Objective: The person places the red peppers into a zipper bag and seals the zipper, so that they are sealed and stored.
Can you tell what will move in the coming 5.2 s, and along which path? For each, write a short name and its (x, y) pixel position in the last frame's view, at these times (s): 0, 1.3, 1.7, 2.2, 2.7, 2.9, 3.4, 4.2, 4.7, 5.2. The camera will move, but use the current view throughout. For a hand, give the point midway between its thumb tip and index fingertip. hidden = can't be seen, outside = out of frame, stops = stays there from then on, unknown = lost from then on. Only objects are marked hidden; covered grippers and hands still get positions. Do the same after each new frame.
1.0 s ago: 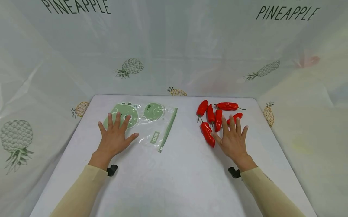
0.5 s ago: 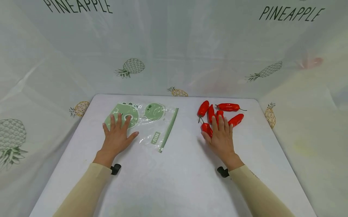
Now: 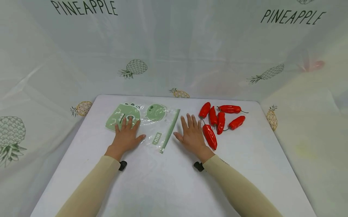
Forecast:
clear zipper bag with green dinosaur print: (145, 125) (148, 136) (148, 137) (147, 136) (146, 136) (146, 136) (146, 135) (146, 134) stops
left hand: (140, 129) (148, 152) (148, 152) (147, 150) (152, 142) (163, 136) (179, 135) (174, 133) (173, 131) (174, 125)
right hand: (179, 126) (173, 149) (174, 149) (176, 148) (187, 143) (192, 141) (196, 142) (201, 136) (207, 132) (208, 131)

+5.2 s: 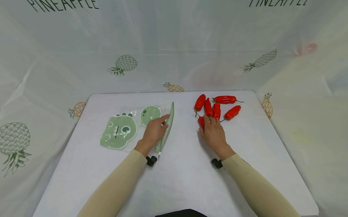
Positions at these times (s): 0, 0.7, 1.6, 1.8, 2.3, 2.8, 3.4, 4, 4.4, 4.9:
clear zipper bag with green dinosaur print: (138, 130) (139, 128) (140, 127) (140, 127) (141, 127) (141, 127) (142, 126) stops
red pepper: (202, 123) (204, 122) (203, 122) (202, 122) (203, 120) (202, 120) (202, 119) (201, 119) (199, 118) (196, 118)
right hand: (204, 124) (205, 125) (206, 125) (206, 124) (204, 119) (203, 118) (203, 119) (201, 118) (197, 117) (193, 117)

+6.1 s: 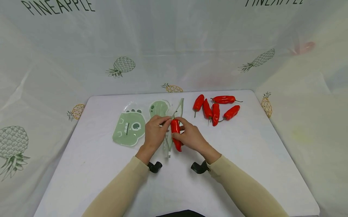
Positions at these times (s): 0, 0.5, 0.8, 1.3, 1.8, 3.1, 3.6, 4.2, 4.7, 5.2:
red pepper: (176, 134) (178, 126) (179, 128) (175, 125) (173, 128) (170, 131) (169, 129) stops
left hand: (172, 120) (173, 123) (168, 118) (172, 120) (159, 113) (165, 121) (165, 121) (162, 123) (163, 121) (156, 118)
right hand: (174, 126) (179, 118) (180, 120) (175, 116) (173, 124) (171, 125) (172, 125) (178, 125) (183, 130) (187, 133)

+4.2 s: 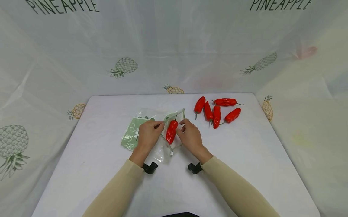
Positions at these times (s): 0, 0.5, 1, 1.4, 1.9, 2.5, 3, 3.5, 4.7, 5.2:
left hand: (163, 124) (165, 122) (158, 120) (160, 120) (168, 126) (169, 127) (169, 125) (170, 125) (170, 126) (168, 127)
right hand: (179, 127) (184, 132) (188, 135) (189, 134) (188, 133) (187, 134) (188, 132) (194, 130) (222, 125) (236, 120)

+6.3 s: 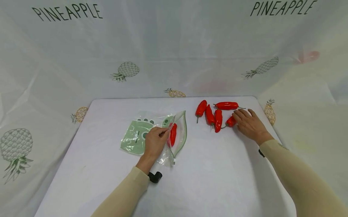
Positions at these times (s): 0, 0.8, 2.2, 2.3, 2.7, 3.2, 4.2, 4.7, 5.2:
red pepper: (232, 121) (233, 123) (227, 119) (226, 119) (220, 120) (211, 125) (178, 137) (176, 131) (172, 134)
left hand: (169, 132) (169, 132) (169, 132) (170, 132) (169, 131) (169, 130) (171, 129) (173, 128) (164, 124)
right hand: (239, 121) (244, 123) (230, 120) (229, 120) (222, 121) (213, 123) (179, 131) (176, 124) (172, 130)

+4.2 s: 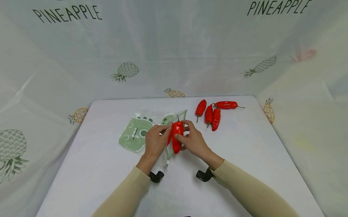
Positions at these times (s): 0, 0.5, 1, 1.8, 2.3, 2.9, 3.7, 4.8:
red pepper: (177, 136) (175, 130) (172, 133) stops
left hand: (171, 128) (172, 127) (164, 123) (165, 125) (167, 126) (169, 127) stops
right hand: (178, 130) (175, 123) (172, 130) (175, 129) (179, 127) (190, 124) (210, 119) (224, 111)

